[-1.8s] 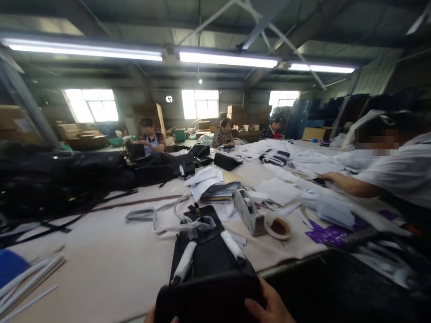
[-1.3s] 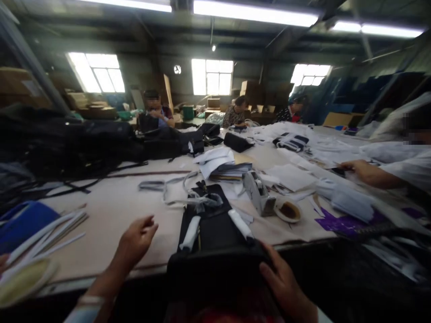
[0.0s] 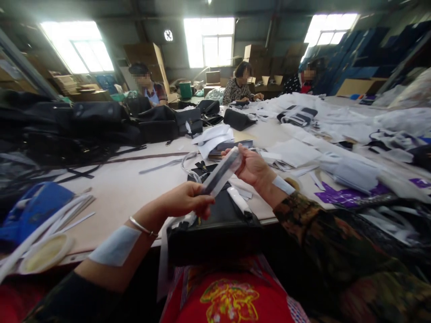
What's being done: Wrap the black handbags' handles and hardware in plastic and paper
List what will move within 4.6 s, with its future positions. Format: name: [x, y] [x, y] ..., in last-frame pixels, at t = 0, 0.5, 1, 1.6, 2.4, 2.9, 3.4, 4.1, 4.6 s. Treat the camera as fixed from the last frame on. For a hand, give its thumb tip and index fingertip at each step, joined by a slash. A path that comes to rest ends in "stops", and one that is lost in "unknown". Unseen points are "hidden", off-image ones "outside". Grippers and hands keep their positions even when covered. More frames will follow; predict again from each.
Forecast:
plastic-sleeved black strap: [221, 174] [215, 177] [208, 173] [215, 151] [247, 167] [274, 162] [241, 191] [228, 184] [232, 175]
left hand: [214, 199]/[211, 207] [201, 122]/[211, 128] [204, 148]/[205, 150] [223, 153]/[224, 155] [204, 124]/[207, 123] [216, 171]/[208, 174] [210, 180]/[211, 183] [213, 184]/[215, 183] [215, 185]/[214, 183]
right hand: [238, 139]/[228, 151] [213, 195]/[215, 202] [218, 199]/[218, 208] [223, 178]/[221, 192] [292, 212]/[295, 229] [314, 199]/[312, 225] unknown

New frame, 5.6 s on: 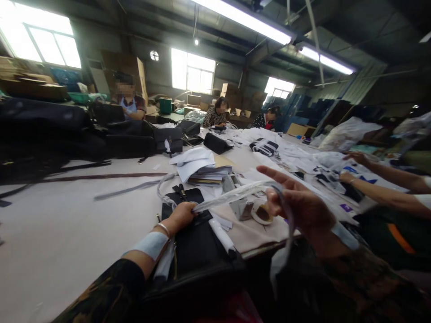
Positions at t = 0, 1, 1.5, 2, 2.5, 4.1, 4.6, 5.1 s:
plastic-sleeved black strap: [246, 190] [205, 201] [200, 200] [201, 206] [199, 209] [188, 206] [194, 211] [190, 217]
left hand: [195, 215]/[197, 215] [216, 197]/[214, 197] [218, 230]/[216, 233] [217, 232]/[210, 230] [212, 235]/[212, 237] unknown
right hand: [282, 193]/[260, 170] [233, 190]/[229, 190] [211, 225]/[216, 237] [218, 230]/[215, 235] [217, 226]/[214, 231] [202, 241]/[200, 245] [196, 256]/[198, 255] [202, 252]/[209, 259]

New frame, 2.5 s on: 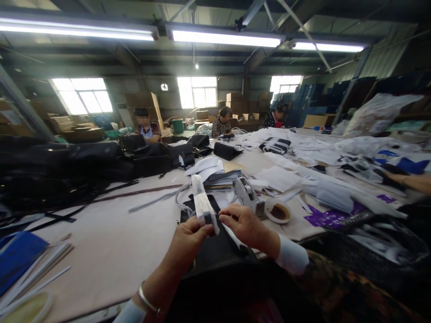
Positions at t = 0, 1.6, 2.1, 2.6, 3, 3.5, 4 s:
plastic-sleeved black strap: [203, 206] [196, 206] [201, 209] [196, 213] [201, 213] [198, 219] [200, 222]
right hand: [219, 219]/[219, 224] [210, 234]/[209, 238] [204, 245]/[208, 247] [208, 241]/[215, 247] [209, 243]/[214, 248] [206, 241]/[211, 247] [205, 222]/[217, 230]

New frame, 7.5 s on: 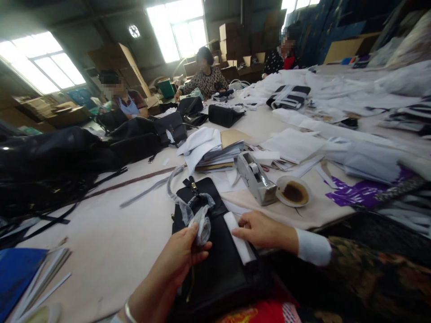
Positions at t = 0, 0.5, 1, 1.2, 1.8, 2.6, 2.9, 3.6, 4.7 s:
black handbag: [217, 260] [203, 273] [189, 276] [186, 277] [182, 278] [183, 279] [184, 277] [183, 279] [179, 276]
plastic-sleeved black strap: [201, 227] [206, 246] [206, 257] [202, 261] [196, 253] [199, 251] [199, 249] [197, 252] [200, 250]
paper-wrapped folded strap: [239, 238] [235, 269] [229, 283] [225, 286] [213, 282] [215, 284] [216, 282] [215, 284] [212, 282]
white paper strip: hidden [236, 210] [236, 210] [236, 210] [236, 210] [224, 203] [225, 202] [226, 202] [214, 261]
left hand: [200, 224]/[205, 231] [212, 247]/[214, 258] [210, 275]/[221, 286] [212, 279]/[222, 297] [211, 275]/[214, 274] [210, 279]/[215, 276] stops
right hand: [234, 229]/[244, 233] [238, 306]/[241, 298] outside/[231, 319] outside/[227, 320] [232, 240]/[232, 240] [228, 211]/[231, 207] [225, 208]/[232, 208] [227, 207]/[232, 207] [221, 266]/[219, 273]

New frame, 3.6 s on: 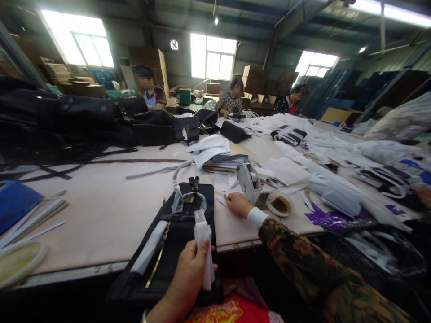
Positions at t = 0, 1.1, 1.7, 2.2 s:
black handbag: [174, 249] [180, 242] [169, 249] [174, 234]
white paper strip: [224, 196] [212, 230] [205, 234] [203, 231]
right hand: [224, 201]/[228, 203] [216, 236]/[212, 242] [210, 239]/[209, 245] [198, 247]/[200, 240]

